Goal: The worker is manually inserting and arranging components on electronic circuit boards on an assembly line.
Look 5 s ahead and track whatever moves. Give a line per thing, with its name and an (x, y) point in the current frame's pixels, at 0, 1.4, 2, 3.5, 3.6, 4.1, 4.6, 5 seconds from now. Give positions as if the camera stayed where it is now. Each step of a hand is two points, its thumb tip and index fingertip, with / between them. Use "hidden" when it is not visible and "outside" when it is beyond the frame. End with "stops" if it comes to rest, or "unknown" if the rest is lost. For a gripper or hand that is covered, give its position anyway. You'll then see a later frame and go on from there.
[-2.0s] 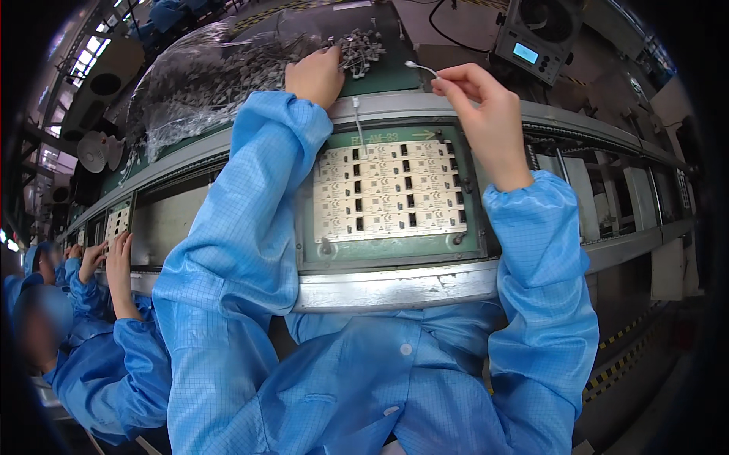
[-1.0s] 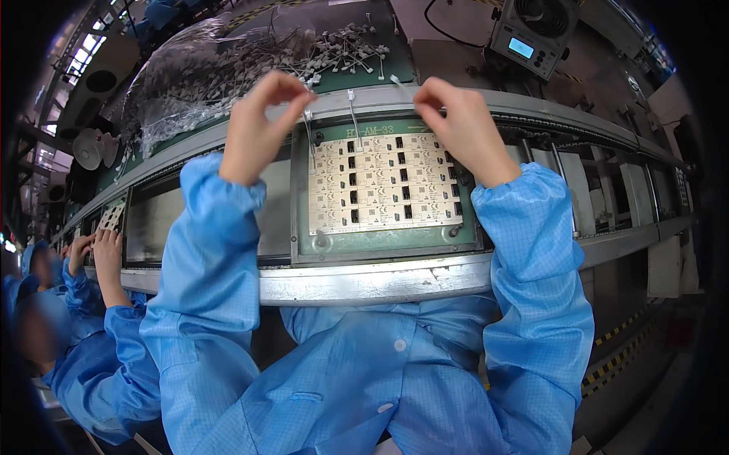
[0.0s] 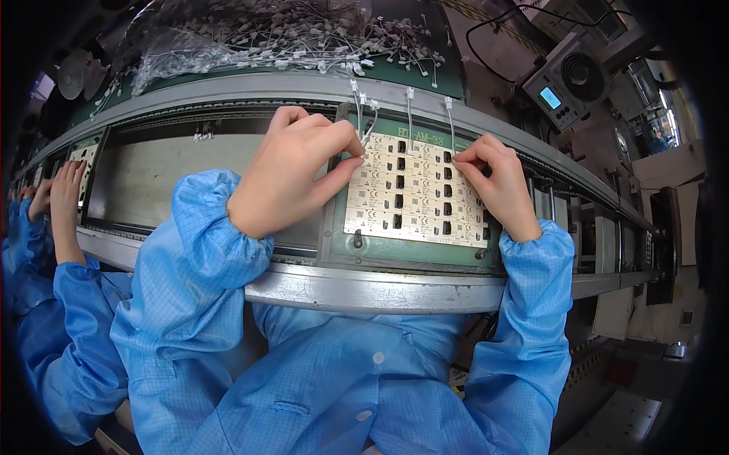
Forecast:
white connector wire 2: (371, 126) (374, 125) (363, 137) (365, 140) (369, 142) (362, 141) stops
white connector wire 3: hidden (449, 66) (464, 89) (459, 83) (463, 84) (467, 92) (454, 110) (420, 134)
left hand: (351, 163)/(351, 156) (348, 170)/(353, 164) (343, 179)/(346, 175) (343, 180)/(346, 174) (345, 186)/(349, 178) (379, 68)/(385, 59) (404, 57)/(407, 49) (365, 13)/(360, 8)
right hand: (461, 165)/(462, 160) (452, 70)/(455, 66) (485, 93)/(480, 77) (491, 89)/(476, 76) (492, 92)/(477, 78) (468, 115)/(469, 110) (447, 131)/(449, 127) (418, 165)/(418, 161)

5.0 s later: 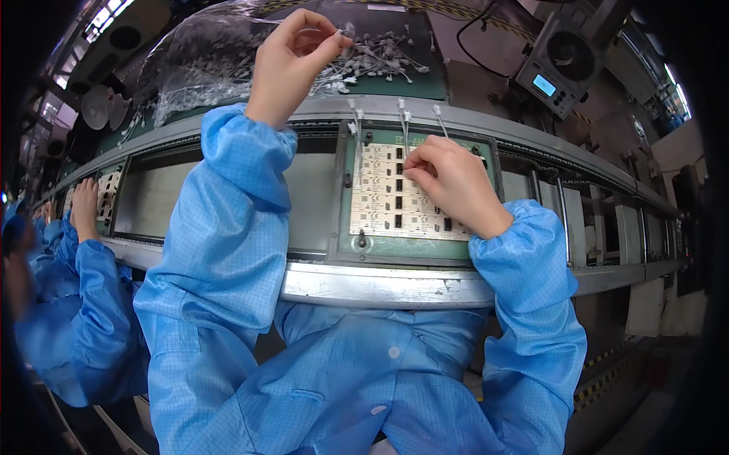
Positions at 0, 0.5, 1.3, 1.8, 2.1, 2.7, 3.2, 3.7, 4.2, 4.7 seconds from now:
white connector wire 4: (345, 34) (305, 184) (312, 191) (311, 184) (307, 191) (292, 110) (350, 157) (356, 150) (362, 164) (359, 169)
white connector wire 5: hidden hidden hidden hidden hidden hidden hidden hidden (473, 46) (502, 91)
left hand: (339, 38)/(335, 33) (300, 73)/(303, 71) (299, 224)/(306, 218) (298, 210)/(303, 208) (305, 181)/(304, 176) (289, 132)/(288, 121) (343, 184)/(342, 180) (343, 197)/(351, 186) (339, 207)/(345, 201) (338, 208)/(342, 200)
right hand: (413, 171)/(414, 167) (418, 172)/(418, 168) (425, 176)/(424, 171) (426, 175)/(427, 170) (427, 177)/(426, 173) (541, 173)/(514, 197) (469, 118)/(464, 106) (393, 82)/(392, 79) (491, 29)/(495, 26) (523, 84)/(518, 71)

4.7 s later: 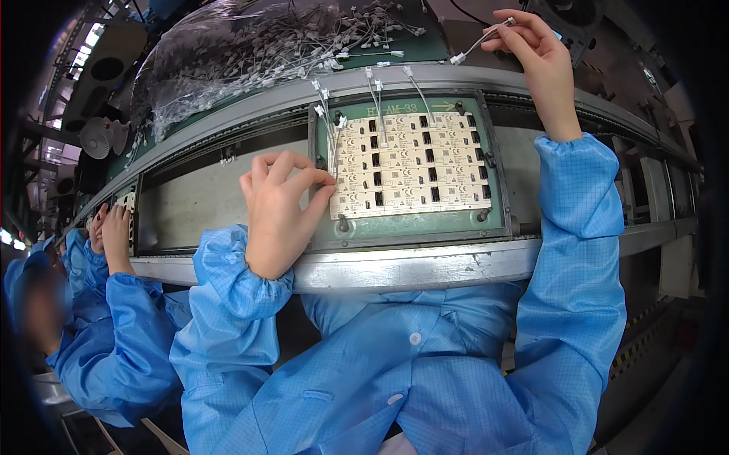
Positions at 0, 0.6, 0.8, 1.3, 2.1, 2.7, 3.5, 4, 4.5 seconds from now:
white connector wire 5: (482, 39) (480, 54) (475, 46) (482, 56) (464, 74) (435, 106) (437, 107) (434, 107) hidden
white connector wire 6: hidden hidden hidden hidden (326, 1) (349, 125) (333, 154) (333, 156) (340, 163)
left hand: (324, 191)/(325, 183) (331, 169)/(330, 158) (392, 73)/(400, 61) (421, 66)/(437, 62) outside (318, 135)/(323, 120) (327, 200)/(320, 196) (328, 205)/(323, 202) (332, 212)/(332, 208)
right hand: (503, 26)/(495, 14) (498, 68)/(483, 55) (493, 70)/(486, 65) (497, 79)/(498, 77) (469, 97)/(475, 93) (452, 143)/(454, 139) (460, 146)/(456, 141) (464, 151)/(454, 145) (372, 47)/(365, 40)

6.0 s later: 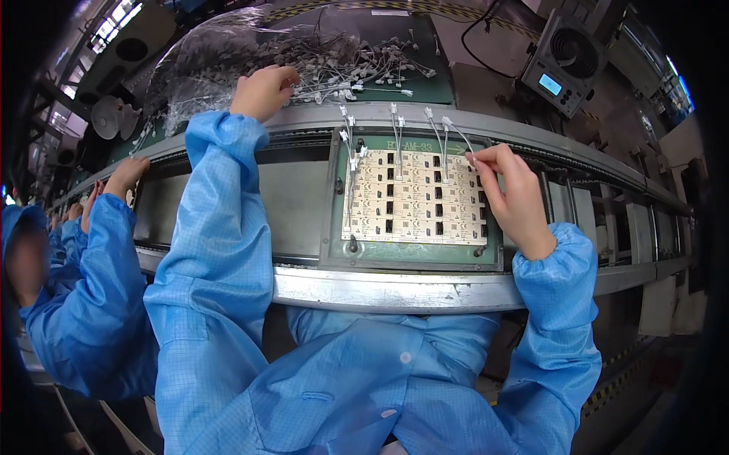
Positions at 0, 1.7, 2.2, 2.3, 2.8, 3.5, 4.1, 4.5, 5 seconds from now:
white connector wire 7: (465, 136) (444, 161) (439, 161) (442, 163) stops
white connector wire 8: (304, 82) (316, 77) (375, 93) (380, 93) (367, 104) (400, 131) (400, 149) stops
white connector wire 9: hidden hidden hidden hidden hidden (401, 72) (462, 69) (468, 77) (475, 87)
left hand: (286, 90)/(292, 81) (309, 66)/(314, 59) (356, 108)/(362, 96) (354, 106)/(361, 95) (346, 119)/(349, 107) (380, 165)/(388, 162) (388, 196)/(390, 194) (386, 195)/(391, 189) (382, 195)/(387, 186)
right hand: (481, 163)/(482, 159) (455, 197)/(461, 196) (455, 203)/(453, 198) (458, 200)/(456, 197) (394, 85)/(396, 73) (408, 65)/(406, 61) (470, 62)/(473, 63) (481, 76)/(483, 74) (483, 84)/(486, 82)

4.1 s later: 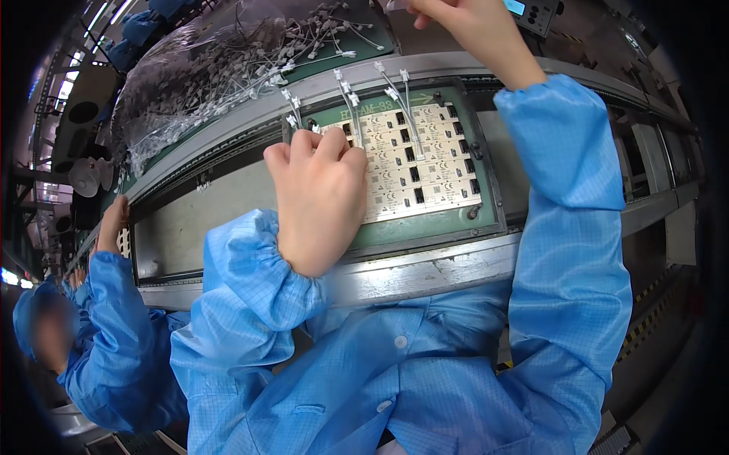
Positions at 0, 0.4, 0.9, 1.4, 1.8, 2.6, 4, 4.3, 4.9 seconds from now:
white connector wire 8: (353, 116) (347, 116) (351, 115) (353, 114) (350, 99) (360, 127) stops
white connector wire 9: (395, 6) (403, 12) (414, 21) hidden hidden (420, 40) (422, 133) stops
white connector wire 10: hidden hidden hidden hidden hidden hidden (331, 74) (362, 114) (372, 137)
left hand: (352, 172)/(353, 170) (348, 172)/(352, 165) (344, 173)/(348, 162) (347, 164)/(349, 159) (340, 156)/(340, 148) (350, 190)/(361, 170) (321, 111)/(325, 93) (351, 147)/(348, 137) (372, 188)/(370, 183)
right hand: outside (418, 7)/(421, 4) (423, 14)/(428, 12) (416, 26)/(424, 24) (419, 28)/(423, 22) (435, 38)/(430, 30) (445, 176)/(442, 172) (460, 163)/(438, 152) (375, 53)/(367, 44)

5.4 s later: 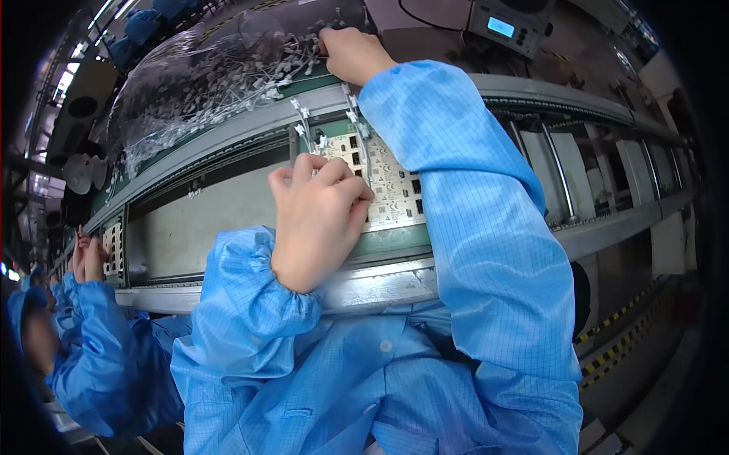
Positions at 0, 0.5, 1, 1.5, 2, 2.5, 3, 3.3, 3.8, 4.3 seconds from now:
white connector wire 11: hidden (324, 52) (333, 42) (411, 33) (448, 125) (426, 167) (429, 170) stops
white connector wire 12: hidden hidden (329, 76) (329, 76) (327, 76) (337, 62) (331, 63) (303, 51) (383, 176) (379, 176)
left hand: (361, 203)/(362, 201) (363, 201)/(365, 200) (366, 206)/(367, 200) (366, 206)/(369, 191) (292, 82)/(293, 71) (306, 66)/(305, 61) (309, 60)/(314, 53) (295, 59)/(298, 42) (375, 218)/(375, 212) (366, 220)/(369, 216)
right hand: (334, 57)/(327, 52) (339, 65)/(331, 62) (338, 30)/(334, 33) (436, 24)/(425, 15) (491, 152)/(480, 139) (455, 208)/(452, 205) (447, 209)/(446, 209) (468, 222)/(450, 218) (480, 108)/(470, 102) (485, 117)/(475, 113)

